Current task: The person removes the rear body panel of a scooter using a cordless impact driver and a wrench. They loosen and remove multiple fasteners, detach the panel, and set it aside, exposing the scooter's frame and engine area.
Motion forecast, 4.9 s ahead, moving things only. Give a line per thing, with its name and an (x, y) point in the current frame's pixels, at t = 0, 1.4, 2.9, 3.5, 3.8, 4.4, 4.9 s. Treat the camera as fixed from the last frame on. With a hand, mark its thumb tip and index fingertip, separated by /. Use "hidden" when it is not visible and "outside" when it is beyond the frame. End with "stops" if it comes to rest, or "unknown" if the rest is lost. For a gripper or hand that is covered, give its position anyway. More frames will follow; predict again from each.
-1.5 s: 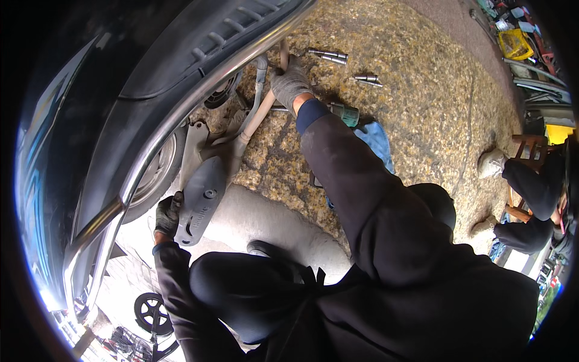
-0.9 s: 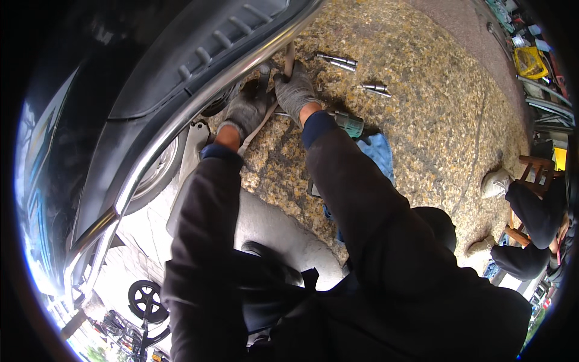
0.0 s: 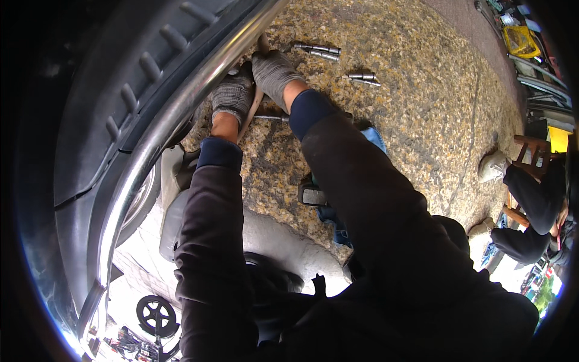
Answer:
exhaust muffler with pipe: (181, 181) (245, 140) (253, 132) (250, 135) (199, 196) (200, 183) (200, 184)
left hand: (253, 77)/(248, 62) (260, 73)/(263, 76) (260, 64)/(254, 63) (259, 74)/(264, 75) (274, 105)/(254, 97) (255, 103)/(257, 99) (257, 108)/(255, 104)
right hand: (252, 63)/(254, 54) (264, 60)/(267, 73) (265, 64)/(268, 84) (269, 64)/(270, 85) (256, 71)/(269, 58) (230, 64)/(231, 58) (230, 80)/(244, 50)

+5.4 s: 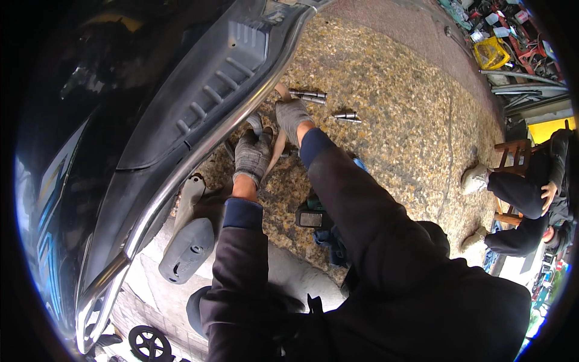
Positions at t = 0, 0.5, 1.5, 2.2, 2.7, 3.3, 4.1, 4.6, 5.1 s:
exhaust muffler with pipe: (204, 213) (196, 220) (212, 213) (209, 219) (200, 227) (214, 241) (231, 237) (226, 261) (201, 273)
left hand: (268, 134)/(263, 131) (266, 127)/(271, 133) (268, 119)/(263, 128) (271, 115)/(263, 120) (278, 124)/(280, 123) (258, 114)/(239, 119) (221, 278)/(206, 263) (206, 299)/(194, 292) (181, 287)/(177, 278)
right hand: (276, 115)/(278, 117) (276, 117)/(279, 122) (277, 111)/(280, 121) (284, 105)/(286, 112) (283, 114)/(287, 117) (284, 153)/(287, 150) (306, 145)/(316, 144) (266, 184)/(270, 179) (231, 202)/(232, 190)

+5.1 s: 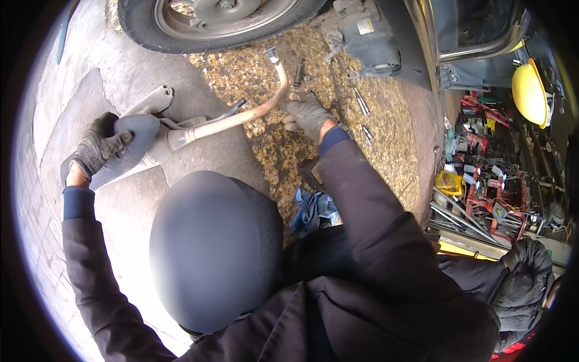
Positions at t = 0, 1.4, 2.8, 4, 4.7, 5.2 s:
exhaust muffler with pipe: (161, 143) (169, 131) stops
green cordless impact driver: (309, 170) (309, 170) (309, 170) (321, 146) (358, 144) (395, 134)
long slim chrome socket: (362, 100) (362, 100) hidden (314, 112) (283, 95) (330, 49)
short chrome socket: (367, 133) hidden (359, 137) (369, 150) stops
left hand: (128, 139)/(122, 127) (325, 139)/(319, 127) (338, 144)/(334, 147) (338, 130)/(340, 131) (314, 92)/(317, 96) (349, 40)/(359, 49)
right hand: (282, 106)/(284, 99) (354, 112)/(355, 103) (346, 144)/(350, 138) (323, 159)/(328, 152) (354, 160)/(358, 148) (388, 142)/(385, 131)

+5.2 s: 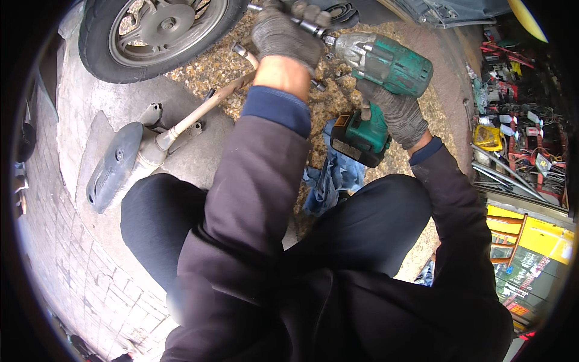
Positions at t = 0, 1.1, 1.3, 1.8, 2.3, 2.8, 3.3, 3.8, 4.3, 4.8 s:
green cordless impact driver: (380, 81) (380, 62) (375, 63) (384, 70) (365, 73) (368, 69) (372, 103) (357, 134) (345, 114) (329, 76)
long slim chrome socket: (289, 20) outside outside (348, 6) (345, 19) (326, 12) (290, 46) (299, 83) (299, 53) (298, 17)
left hand: (276, 3)/(285, 6) (345, 0)/outside outside (341, 5)/(339, 2) outside outside (294, 34)/(289, 37) (292, 74)/(292, 80) (287, 71)/(286, 76) (289, 51)/(293, 55)
right hand: (361, 90)/(359, 80) (349, 69)/(337, 63) (331, 73)/(330, 65) (334, 78)/(334, 66) (326, 79)/(330, 68) (338, 77)/(342, 74) (357, 124)/(351, 105) (356, 146)/(350, 133) (353, 127)/(346, 112) (336, 89)/(342, 70)

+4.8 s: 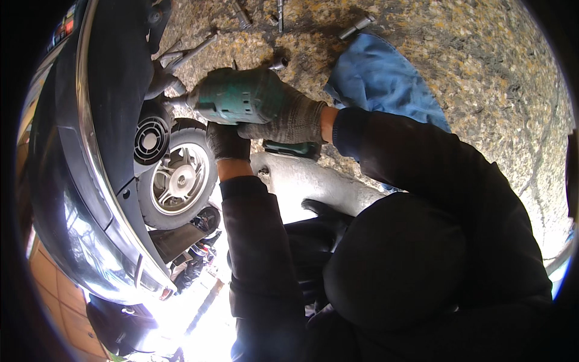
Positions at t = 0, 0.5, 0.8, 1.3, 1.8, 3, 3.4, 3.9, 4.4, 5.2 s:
green cordless impact driver: (240, 100) (219, 96) (223, 100) (217, 107) (225, 106) (359, 110) (364, 113) (367, 107) (365, 112) (361, 111)
long slim chrome socket: (176, 100) (167, 92) (170, 90) (170, 90) (182, 84) (319, 77) (330, 73) (331, 77) (329, 76) (329, 71)
left hand: (215, 109)/(224, 93) (235, 119)/(227, 112) (212, 105)/(205, 97) (167, 101)/(175, 87) (174, 93)/(181, 83) (169, 113)/(169, 102) (165, 106)/(157, 89) (182, 93)/(174, 81) (216, 103)/(220, 94) (222, 82)/(225, 76)
right hand: (241, 137)/(224, 100) (216, 124)/(209, 100) (222, 124)/(211, 106) (220, 123)/(196, 111) (228, 130)/(200, 116) (360, 126)/(358, 114) (370, 132)/(369, 111) (371, 135)/(372, 111) (371, 135)/(370, 114) (369, 131)/(369, 114)

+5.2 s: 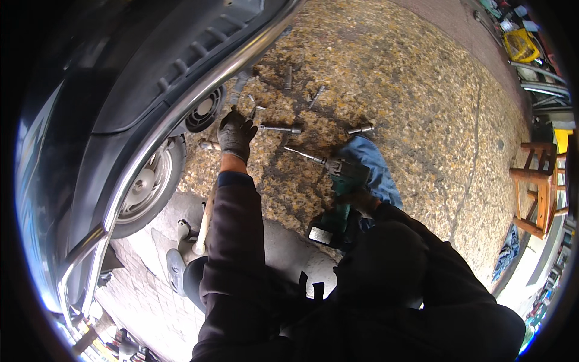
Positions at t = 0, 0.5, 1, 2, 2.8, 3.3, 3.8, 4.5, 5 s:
green cordless impact driver: (346, 183) (345, 185) (345, 185) (346, 198) (346, 198) hidden hidden hidden hidden
long slim chrome socket: (306, 155) (306, 146) (307, 143) (309, 157) (309, 157) hidden hidden hidden hidden
left hand: (238, 117)/(240, 114) (176, 139)/(175, 136) (159, 133)/(164, 113) (185, 148)/(192, 132) unknown
right hand: (336, 203)/(335, 192) (336, 195)/(336, 185) (349, 199)/(351, 195) (332, 163)/(332, 152) (503, 303)/(490, 318) (562, 210)/(564, 226) unknown

